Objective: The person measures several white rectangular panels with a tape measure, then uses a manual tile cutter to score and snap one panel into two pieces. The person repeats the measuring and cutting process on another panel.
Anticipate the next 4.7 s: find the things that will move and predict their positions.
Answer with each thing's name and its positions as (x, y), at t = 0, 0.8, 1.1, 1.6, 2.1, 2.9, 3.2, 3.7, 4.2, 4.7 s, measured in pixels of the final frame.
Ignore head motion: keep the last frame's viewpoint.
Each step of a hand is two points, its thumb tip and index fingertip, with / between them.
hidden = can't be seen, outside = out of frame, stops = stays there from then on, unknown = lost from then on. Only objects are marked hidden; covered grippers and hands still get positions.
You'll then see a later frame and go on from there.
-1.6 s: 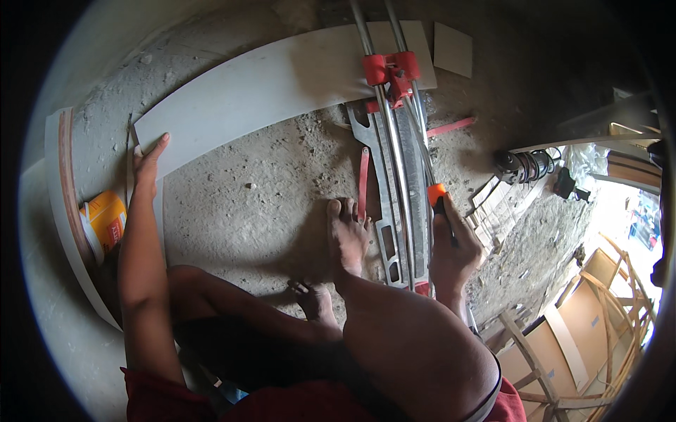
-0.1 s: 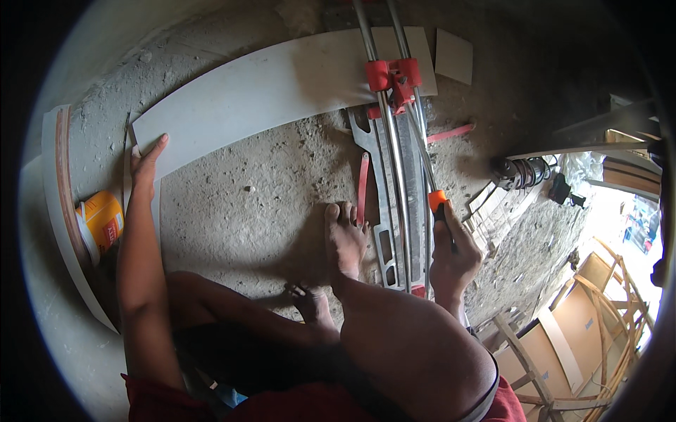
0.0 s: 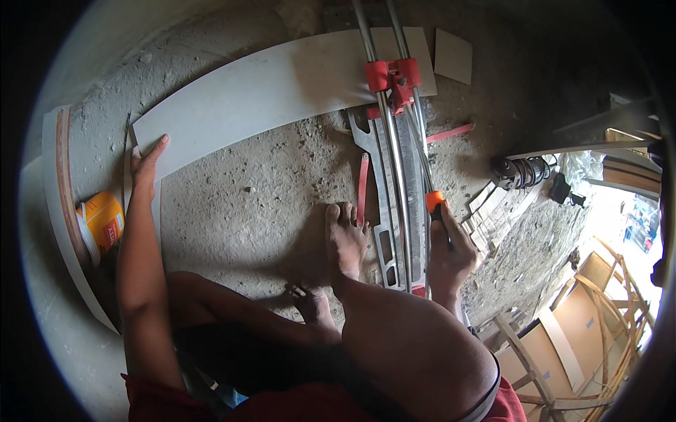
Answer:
white rectangular tile panel: (283, 81) (282, 87) (283, 86) (282, 93) (282, 84) (279, 93) (276, 94) (276, 87) stops
tile cutter's sliding lever with orange and black grip: (425, 164) (423, 161) (423, 161) (423, 164) (422, 161) (395, 71) (407, 59) (410, 69) (413, 75) (431, 135)
left hand: (167, 139)/(148, 142) (168, 139)/(152, 141) (168, 139)/(152, 142) (169, 142)/(153, 144) (171, 137)/(155, 138) (174, 137)/(155, 137) (173, 136)/(160, 135) (175, 134)/(161, 135) (177, 133)/(156, 139) (173, 133)/(161, 134)
right hand: (437, 226)/(444, 207) (438, 227)/(446, 208) (435, 228)/(443, 210) (432, 232)/(438, 216) (432, 216)/(438, 198) (408, 122)/(415, 108) (437, 110)/(442, 91) (423, 126)/(426, 126) (422, 128)/(420, 126) (442, 199)/(449, 182)

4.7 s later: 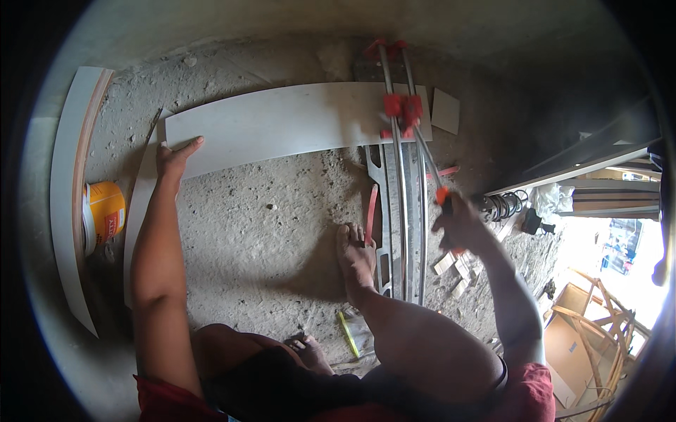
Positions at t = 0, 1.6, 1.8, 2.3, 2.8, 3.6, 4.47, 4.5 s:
white rectangular tile panel: (296, 119) (277, 125) (275, 130) (228, 254) (229, 269) stops
white rectangular tile panel: (140, 206) (140, 206) (140, 206) (140, 206) (140, 206) (161, 227) (216, 212) (225, 208)
tile cutter's sliding lever with orange and black grip: (433, 169) (411, 221) stops
left hand: (201, 141)/(184, 141) (201, 146)/(180, 143) (204, 158)/(177, 161) (220, 318)/(207, 318) (227, 335)/(222, 346) (137, 314)/(142, 308) (110, 303)/(122, 289) (111, 288)/(123, 277)
right hand: (439, 220)/(442, 209) (347, 166)/(340, 163) (332, 144)/(326, 145) (270, 234)/(272, 232) (257, 240)/(271, 239) (221, 136)/(233, 118) (280, 232)/(263, 204) (290, 227)/(276, 198)

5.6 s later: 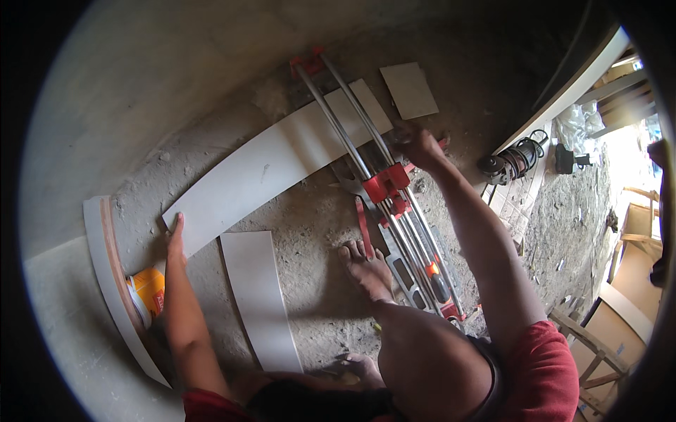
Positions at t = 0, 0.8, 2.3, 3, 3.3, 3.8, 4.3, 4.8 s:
tile cutter's sliding lever with orange and black grip: (417, 237) (417, 237) (417, 237) (420, 239) (423, 233) (401, 186) (395, 179) (395, 182)
left hand: (180, 215)/(179, 223) (184, 205)/(187, 211) stops
right hand: (394, 138)/(397, 121) (384, 133)/(389, 126) (452, 262)/(464, 247) (439, 306)/(451, 295) (443, 294)/(452, 272) (430, 242)/(435, 216) (422, 235)/(427, 210) (419, 234)/(420, 209)

